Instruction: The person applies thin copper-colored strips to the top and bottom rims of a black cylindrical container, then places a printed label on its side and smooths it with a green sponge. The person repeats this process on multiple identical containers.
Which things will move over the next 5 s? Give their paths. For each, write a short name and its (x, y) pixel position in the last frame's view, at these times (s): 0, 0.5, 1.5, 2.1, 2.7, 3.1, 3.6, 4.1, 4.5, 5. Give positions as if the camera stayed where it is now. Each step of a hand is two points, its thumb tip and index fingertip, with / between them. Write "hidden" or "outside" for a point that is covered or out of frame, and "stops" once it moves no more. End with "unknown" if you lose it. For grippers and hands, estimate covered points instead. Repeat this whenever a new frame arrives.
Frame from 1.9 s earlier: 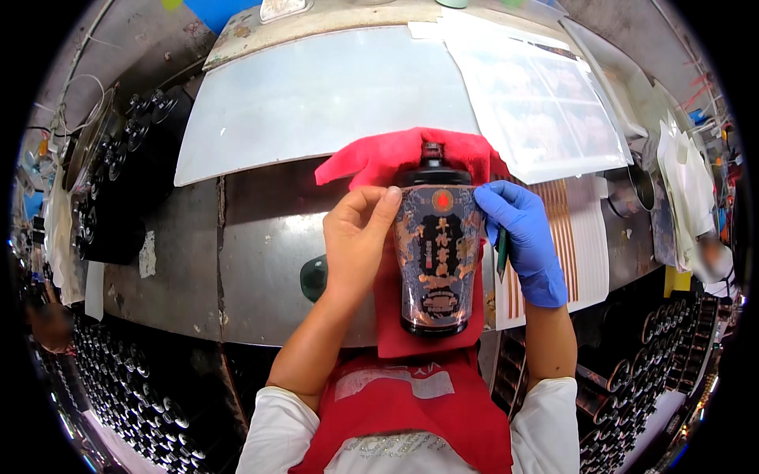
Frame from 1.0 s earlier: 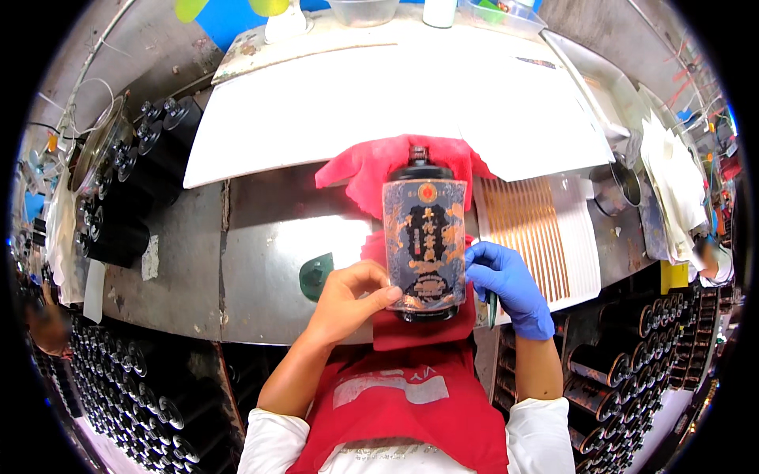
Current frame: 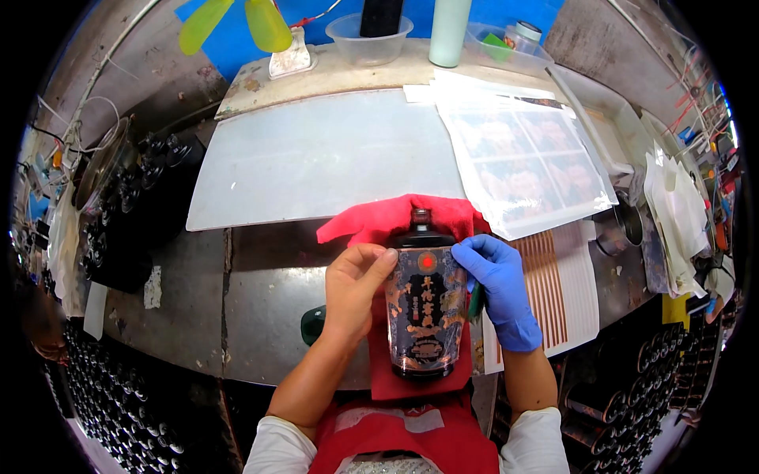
green squeegee: (477, 301) (484, 378) (472, 375) (484, 303) (481, 298) (460, 360) (410, 372) (488, 308) (467, 287) (446, 308)
green squeegee: (313, 325) (313, 325) (313, 325) (313, 325) (313, 325) (313, 325) (324, 338) (343, 325) (391, 281) (399, 314)
left hand: (391, 255)/(387, 255) (397, 332)/(390, 334) (415, 327)/(393, 266) (411, 314)/(383, 250) (422, 352)/(387, 269) (390, 370)/(357, 307) (338, 337)/(318, 322) (346, 297)/(333, 288) (390, 256)/(379, 250) (397, 289)/(381, 281)
right hand: (458, 248)/(456, 251) (456, 342)/(459, 340) (444, 347)/(451, 303) (466, 247)/(446, 261) (476, 240)/(444, 268) (465, 358)/(462, 334) (438, 386)/(408, 383) (493, 292)/(502, 263) (472, 268)/(474, 250) (461, 293)/(469, 265)

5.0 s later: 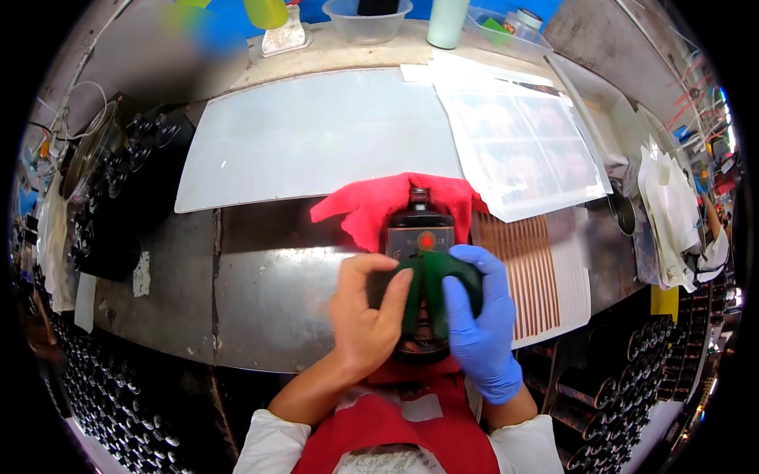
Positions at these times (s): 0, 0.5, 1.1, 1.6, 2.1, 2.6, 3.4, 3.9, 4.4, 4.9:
printed label with gold characters: (423, 280) (423, 280) (423, 280) (423, 280) (412, 285) (408, 285) (437, 286) (446, 287) (449, 288) (441, 281)
green squeegee: (448, 290) (494, 289) (455, 293) (449, 331) (443, 325) (447, 359) (471, 259) (463, 288) (424, 368) (428, 359)
green squeegee: (400, 296) (362, 294) (367, 309) (318, 301) hidden hidden (319, 305) stops
left hand: (398, 270)/(382, 262) (369, 279)/(357, 273) (359, 290)/(353, 285) (319, 286)/(312, 275) (409, 375)/(389, 297) (404, 370)/(414, 320) (397, 349)/(389, 321) (420, 355)/(396, 327) stops
right hand: (464, 276)/(473, 248) (494, 276)/(501, 256) (464, 279)/(468, 260) (453, 348)/(464, 340) (451, 347)/(456, 346) (458, 367)/(458, 360) (451, 289)/(458, 271) (453, 313)/(460, 303) (436, 385)/(416, 376) (430, 360)/(426, 341)

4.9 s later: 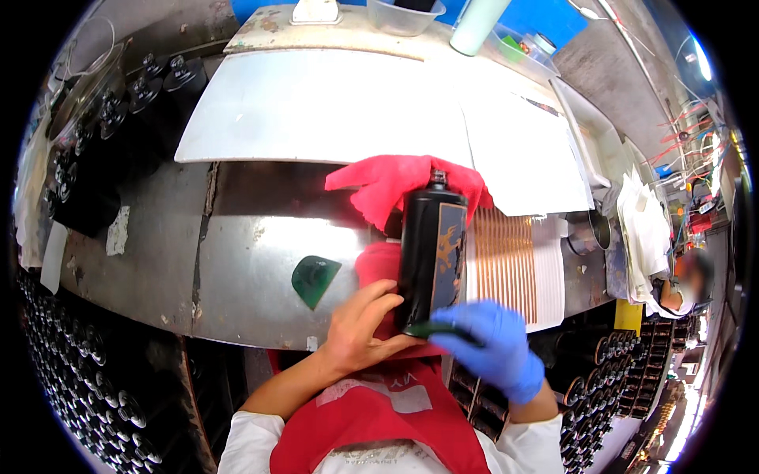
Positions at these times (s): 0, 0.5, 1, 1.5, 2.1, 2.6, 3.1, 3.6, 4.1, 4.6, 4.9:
black cylindrical bottle: (432, 257) (431, 259) (440, 261) (436, 260) (444, 249) (444, 249) (444, 249) (444, 249) (444, 249) (447, 248) (419, 264)
printed label with gold characters: (448, 260) (446, 267) (446, 268) (442, 266) (473, 242) (473, 242) (473, 242) (473, 242) (473, 242) (476, 246) (434, 270)
green squeegee: (439, 331) (451, 357) (518, 351) (560, 367) (620, 331) (566, 272) (559, 263) (556, 266) (549, 265) (544, 261) (540, 265)
thin copper strip: hidden hidden hidden (558, 299) (562, 305) (496, 218) (494, 215) (491, 217) (484, 218) (466, 223) (463, 219)
left hand: (416, 334)/(400, 298) (419, 337)/(403, 247) (421, 336)/(418, 260) (419, 348)/(405, 255) (488, 321)/(482, 324) (422, 208)/(419, 207) (424, 203)/(419, 203) (423, 203)/(414, 204) (423, 199)/(402, 195) (448, 303)/(439, 259) (426, 338)/(403, 267)
right hand: (439, 332)/(439, 312) (461, 361)/(460, 345) (535, 320)/(526, 328) (571, 332)/(567, 333) (605, 293)/(609, 290) (561, 234)/(559, 241) (554, 225)/(553, 231) (551, 229)/(549, 235) (543, 228)/(540, 234) (538, 223)/(535, 232) (530, 226)/(528, 232)

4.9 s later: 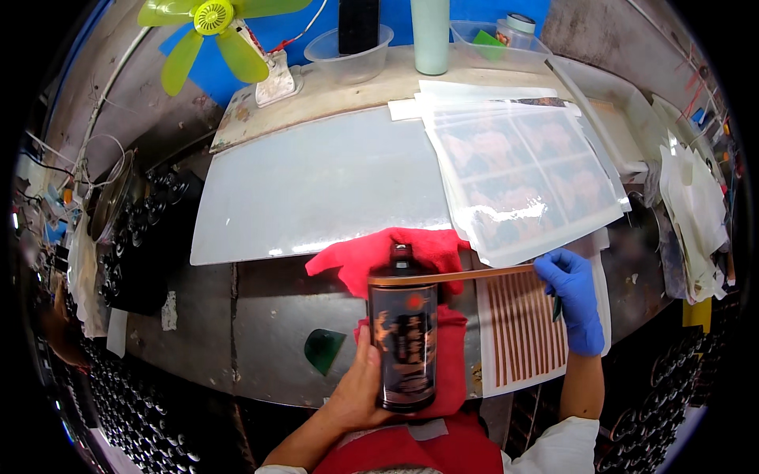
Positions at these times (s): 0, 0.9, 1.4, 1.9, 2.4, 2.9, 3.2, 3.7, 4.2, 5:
printed label with gold characters: (409, 345) hidden hidden hidden hidden (428, 339) stops
green squeegee: (556, 307) (503, 339) (509, 324) (467, 331) (459, 330) (494, 331) (505, 342) (509, 347) (507, 319) (498, 303)
thin copper strip: (453, 276) (418, 286) (410, 281) (399, 282) (396, 282) (405, 281) stops
left hand: (420, 403)/(387, 340) (423, 415)/(416, 383) (422, 395)/(431, 377) (436, 409)/(431, 372) (439, 410)/(438, 370) (381, 335)/(346, 285) (399, 281)/(366, 224) (399, 276)/(373, 223) (410, 281)/(373, 221) (409, 276)/(363, 214)
right hand: (539, 263)/(539, 269) (474, 287)/(478, 291) (480, 273)/(485, 278) (433, 279)/(439, 286) (426, 279)/(435, 285) (478, 279)/(475, 298) (493, 290)/(489, 313) (525, 294)/(492, 322) (506, 310)/(504, 277) (499, 288)/(500, 261)

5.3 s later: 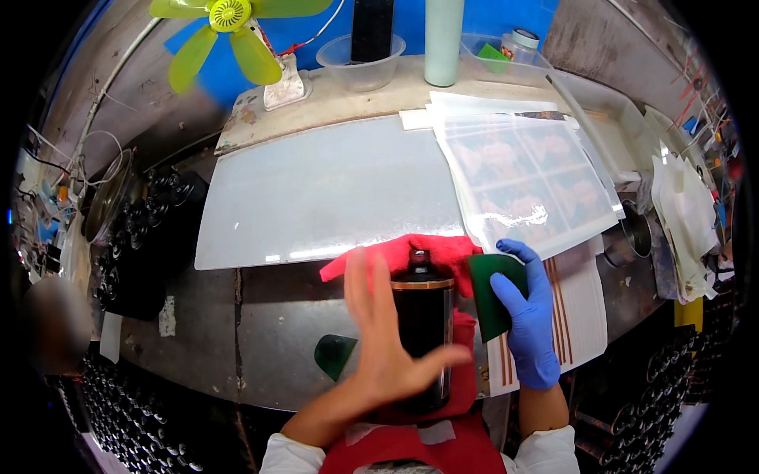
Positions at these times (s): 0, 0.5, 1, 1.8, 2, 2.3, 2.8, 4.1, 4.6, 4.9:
printed label with gold characters: (448, 334) (443, 343) (410, 343) (414, 344) (399, 344) (395, 335) hidden (443, 348) (443, 347) hidden
green squeegee: (493, 293) (476, 298) (452, 294) (479, 300) (483, 307) (427, 284) (454, 288) (483, 304) (467, 308) (425, 290)
thin copper strip: (422, 284) (424, 280) (411, 280) (424, 281) (423, 282) (397, 281) (405, 279) (425, 280) (414, 282) (407, 279)
left hand: (463, 357)/(377, 264) (439, 407)/(402, 341) (435, 414)/(383, 328) (435, 403)/(389, 330) (423, 403)/(378, 323) (442, 398)/(455, 378) (435, 405)/(437, 374) (428, 359)/(383, 290) (444, 413)/(421, 357) (432, 392)/(441, 364)
right hand: (492, 280)/(501, 246) (477, 285)/(483, 261) (458, 283)/(465, 256) (477, 291)/(483, 268) (483, 294)/(489, 271) (434, 287)/(442, 254) (461, 283)/(468, 254) (487, 289)/(492, 264) (467, 296)/(472, 263) (430, 292)/(429, 266)

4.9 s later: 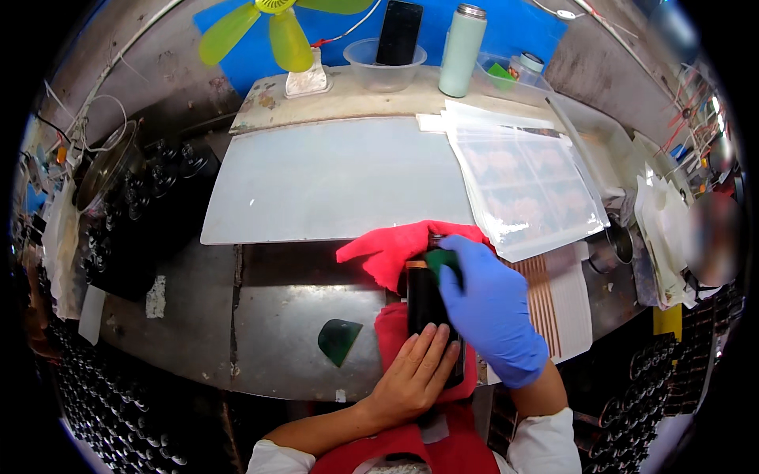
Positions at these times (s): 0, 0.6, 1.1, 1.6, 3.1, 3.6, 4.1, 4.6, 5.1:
printed label with gold characters: hidden hidden hidden hidden (437, 303) (432, 321) (438, 319) stops
green squeegee: (442, 268) (482, 281) (457, 281) (445, 273) (425, 330) (545, 382) (566, 396) (564, 443) (563, 399)
thin copper strip: (417, 264) (431, 264) (420, 264) (417, 264) (437, 261) stops
thin copper strip: hidden hidden hidden hidden hidden hidden (567, 340) (504, 450) (476, 378)
left hand: (439, 372)/(449, 344) (437, 370)/(449, 346) (441, 369)/(453, 345) (442, 370)/(454, 345) (411, 375)/(407, 338) (411, 371)/(393, 326) (415, 375)/(396, 323) (471, 460)/(477, 450) (401, 384)/(399, 383)
right hand: (447, 270)/(447, 246) (483, 265)/(486, 244) (463, 268)/(467, 246) (455, 259)/(457, 238) (439, 357)/(428, 346) (562, 355)/(553, 364) (577, 363)/(575, 364) (531, 440)/(537, 437) (555, 362)/(554, 366)

